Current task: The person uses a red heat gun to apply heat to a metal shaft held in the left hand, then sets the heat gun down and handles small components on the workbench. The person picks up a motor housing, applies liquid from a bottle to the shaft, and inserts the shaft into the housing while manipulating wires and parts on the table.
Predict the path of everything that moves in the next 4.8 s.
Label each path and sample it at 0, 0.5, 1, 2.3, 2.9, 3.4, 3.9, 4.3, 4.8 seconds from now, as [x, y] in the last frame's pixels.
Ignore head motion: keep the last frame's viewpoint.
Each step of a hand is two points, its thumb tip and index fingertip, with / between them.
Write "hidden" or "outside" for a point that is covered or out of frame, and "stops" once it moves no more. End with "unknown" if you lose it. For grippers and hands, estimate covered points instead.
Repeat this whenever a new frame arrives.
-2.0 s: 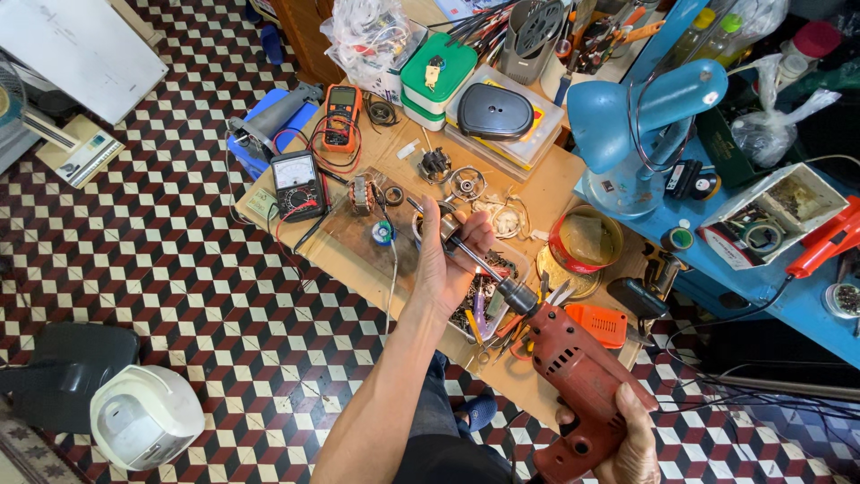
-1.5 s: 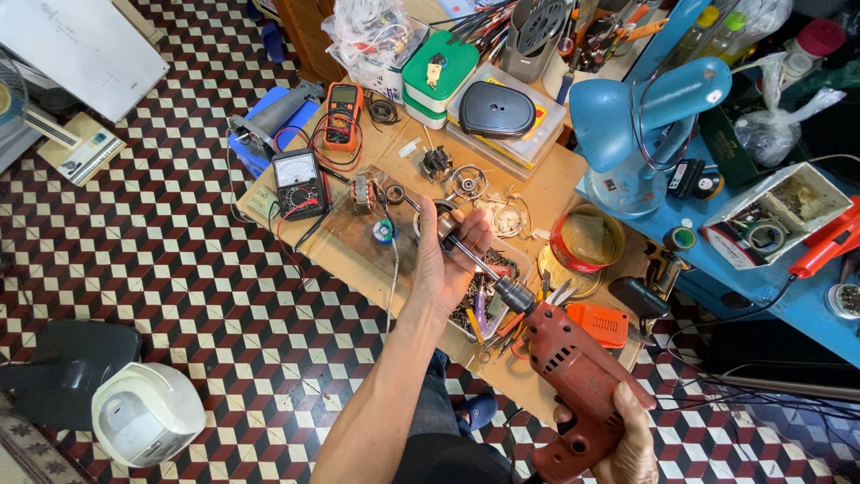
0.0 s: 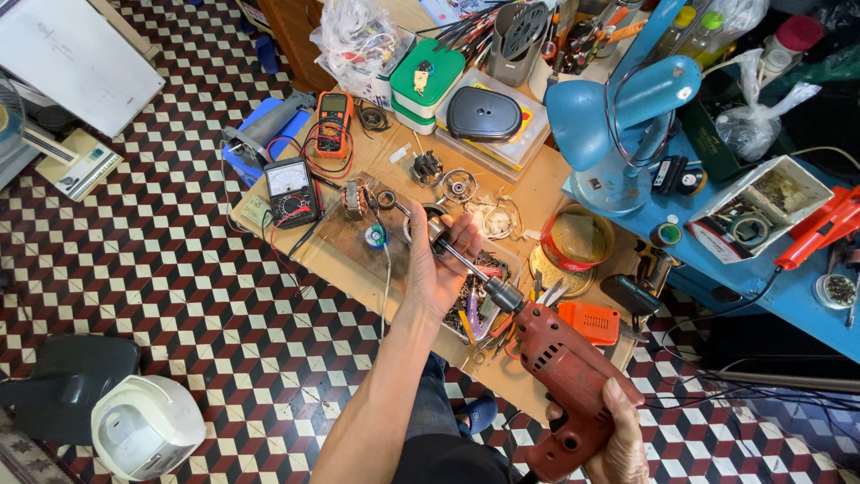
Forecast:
red electric drill: [571, 372] [570, 373] [569, 373] [569, 372] [564, 378] [568, 381] [569, 363] [548, 353] [559, 352]
metal motor rotor with shaft: [435, 231] [434, 232] [432, 233] [425, 233] [436, 240] [449, 235] [476, 204] [435, 183] [457, 166]
small dark piece of sandpaper: hidden hidden hidden hidden hidden hidden [475, 220] [507, 234] [544, 228]
left hand: [414, 206]/[442, 223] [411, 205]/[438, 220] [410, 204]/[438, 220] [400, 203]/[428, 218] [424, 209]/[444, 228] [441, 201]/[460, 222] [463, 197]/[500, 189] [546, 228]/[542, 262] [584, 220]/[569, 260]
right hand: [611, 381]/[583, 362] [613, 380]/[583, 364] [611, 381]/[580, 360] [613, 379]/[581, 358] [619, 383]/[570, 364] [628, 399]/[574, 367] [623, 359]/[573, 342] [587, 342]/[545, 325] [593, 346]/[560, 319]

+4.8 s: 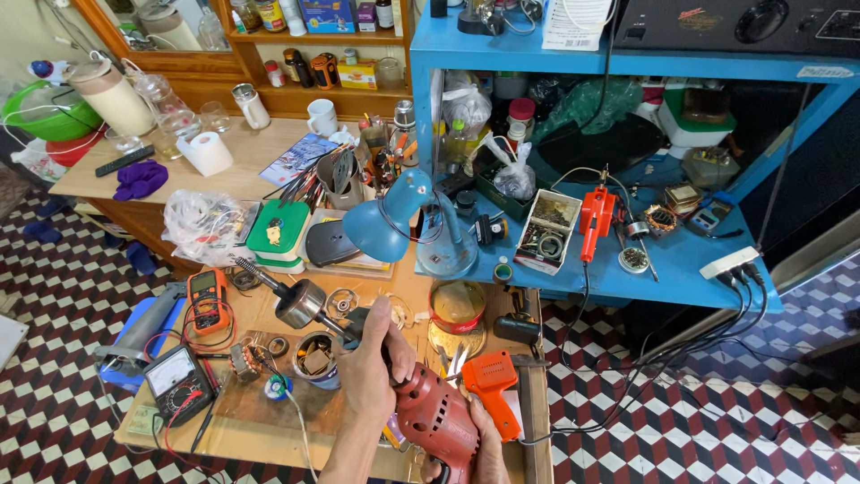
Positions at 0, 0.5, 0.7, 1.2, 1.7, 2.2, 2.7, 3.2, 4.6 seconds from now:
red electric drill: [437, 419] [447, 418] [452, 417] [486, 410] [466, 416] [463, 416] [470, 419] [469, 416] [461, 418]
metal motor rotor with shaft: [300, 304] [328, 287] [335, 289] [372, 278] [328, 301] [318, 307] [331, 310] [316, 324] [295, 334]
small dark piece of sandpaper: [356, 327] [369, 318] [350, 338] [323, 303] [317, 311] [301, 310] [297, 307] hidden hidden
left hand: [381, 307]/[389, 341] [380, 299]/[404, 312] [314, 317]/[353, 300] [282, 290]/[335, 278] [275, 292]/[336, 283] [255, 304]/[316, 289] [296, 333]/[325, 290] [294, 309]/[321, 305] [267, 318]/[297, 319]
right hand: [475, 397]/[448, 387] [486, 401]/[448, 396] [494, 399]/[461, 397] [524, 396]/[490, 394] [502, 398]/[469, 391] [496, 398]/[482, 384] [504, 399]/[477, 392] [503, 396]/[477, 390] [495, 396]/[468, 399]

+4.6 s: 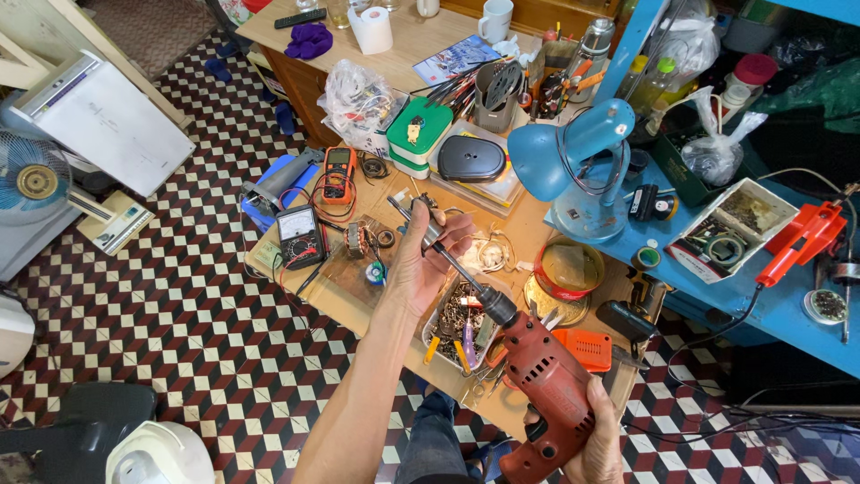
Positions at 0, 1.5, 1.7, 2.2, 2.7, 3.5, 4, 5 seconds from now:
red electric drill: [548, 380] [544, 381] [539, 378] [553, 373] [551, 368] [549, 367] [544, 373] [520, 377]
metal motor rotor with shaft: [429, 234] [423, 237] [423, 238] [437, 246] [462, 233] [481, 226] [479, 232] [448, 207]
left hand: [417, 208]/[438, 221] [408, 210]/[430, 224] [408, 212]/[431, 224] [417, 221]/[452, 229] [445, 209]/[476, 226] [467, 197]/[487, 218] [476, 200]/[489, 224] [528, 274]/[526, 288]
right hand: [598, 379]/[561, 367] [596, 373]/[554, 361] [591, 371]/[553, 360] [596, 354]/[557, 357] [595, 354]/[559, 358] [590, 357]/[557, 356] [584, 373]/[558, 368] [566, 364]/[524, 350]

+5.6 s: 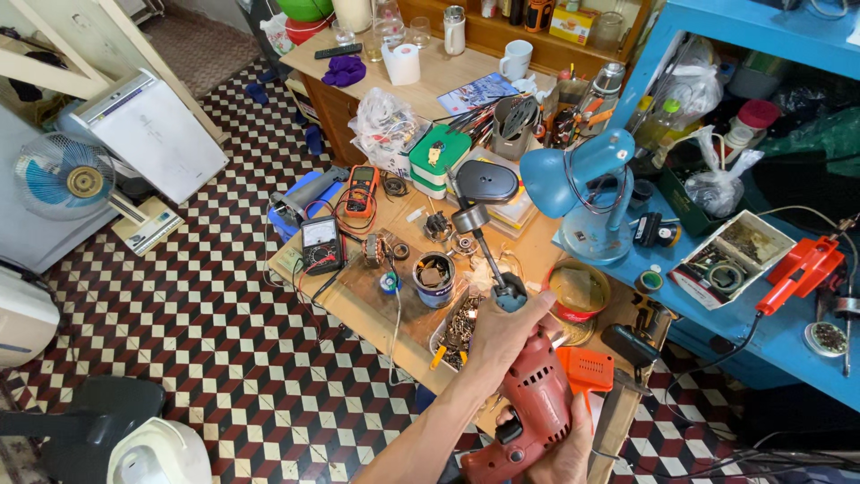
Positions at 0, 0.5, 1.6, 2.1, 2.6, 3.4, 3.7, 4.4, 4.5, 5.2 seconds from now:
red electric drill: [537, 393] [540, 395] [540, 399] [536, 401] [532, 404] [527, 403] stops
metal motor rotor with shaft: [470, 218] [467, 231] [465, 239] [451, 246] [452, 250] stops
small dark piece of sandpaper: [508, 294] [435, 257] [447, 242] [443, 242] hidden hidden hidden hidden hidden hidden
left hand: [549, 298]/[543, 315] [451, 238]/[478, 243] [424, 217]/[476, 227] [417, 220]/[466, 235] [441, 219]/[463, 240] [426, 221]/[457, 245] stops
right hand: [587, 395]/[545, 369] [586, 395]/[538, 377] [582, 401]/[541, 380] [573, 408]/[543, 389] [572, 406]/[537, 386] stops

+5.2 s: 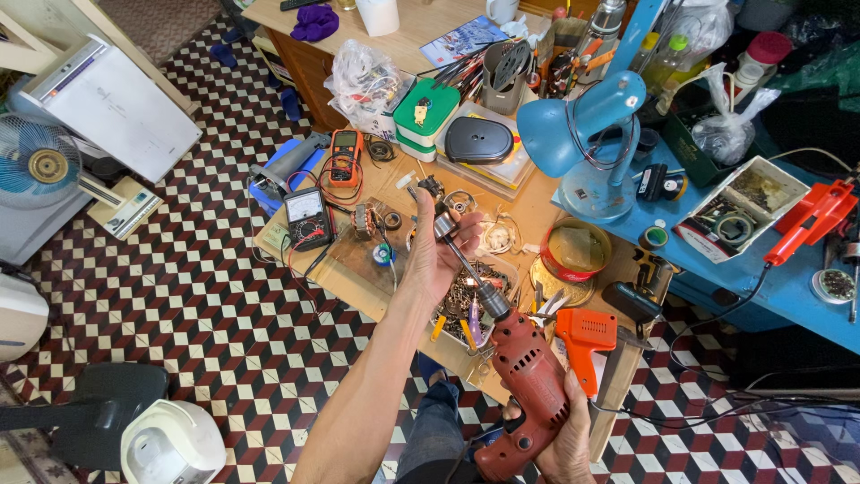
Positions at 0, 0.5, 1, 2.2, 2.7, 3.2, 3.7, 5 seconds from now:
red electric drill: [529, 375] [529, 376] [548, 368] [602, 305] [580, 278] [571, 264] [560, 256] [537, 305]
metal motor rotor with shaft: [443, 226] [443, 229] [452, 233] [495, 253] [478, 232] [475, 217] [474, 213] [471, 180]
left hand: [417, 196]/[451, 218] [416, 196]/[450, 219] [432, 252]/[458, 272] [482, 235]/[511, 246] [464, 216]/[482, 232] [479, 189]/[484, 206] [482, 176]/[481, 196] [486, 162]/[461, 137]
right hand: [573, 371]/[536, 354] [573, 373]/[539, 357] [588, 375]/[554, 361] [644, 401]/[596, 390] [629, 357]/[586, 346] [604, 339]/[567, 324] [598, 335]/[563, 326] [566, 326]/[521, 318]

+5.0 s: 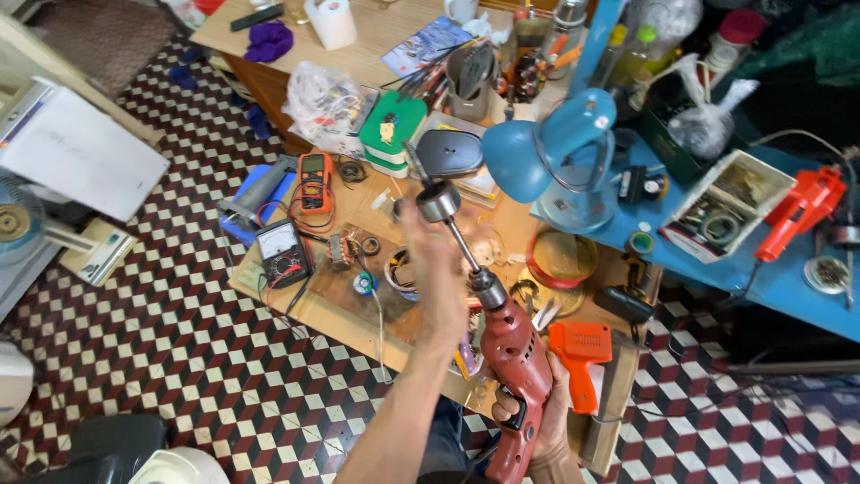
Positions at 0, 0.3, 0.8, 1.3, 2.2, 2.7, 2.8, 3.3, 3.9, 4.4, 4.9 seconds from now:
red electric drill: [517, 360] [562, 376] [822, 472] [705, 482] [627, 437] hidden hidden hidden hidden hidden hidden
metal motor rotor with shaft: [438, 203] [403, 230] [443, 333] [502, 348] [505, 351] [472, 305] [459, 291] [447, 261] [473, 250] [480, 243] [478, 243]
left hand: [439, 219]/[412, 180] [382, 184]/[391, 205] [445, 296]/[449, 309] [506, 334]/[511, 328] [488, 345]/[506, 337] [457, 302]/[474, 294] [451, 287]/[466, 283] [443, 277]/[452, 218] [436, 248]/[442, 239] [464, 231]/[483, 230] [465, 231]/[480, 234]
right hand: [555, 351]/[508, 345] [590, 375]/[548, 362] outside outside [771, 475]/[768, 474] [507, 348]/[515, 329] [471, 323]/[483, 302] [455, 274]/[477, 264] [471, 258]/[486, 246] stops

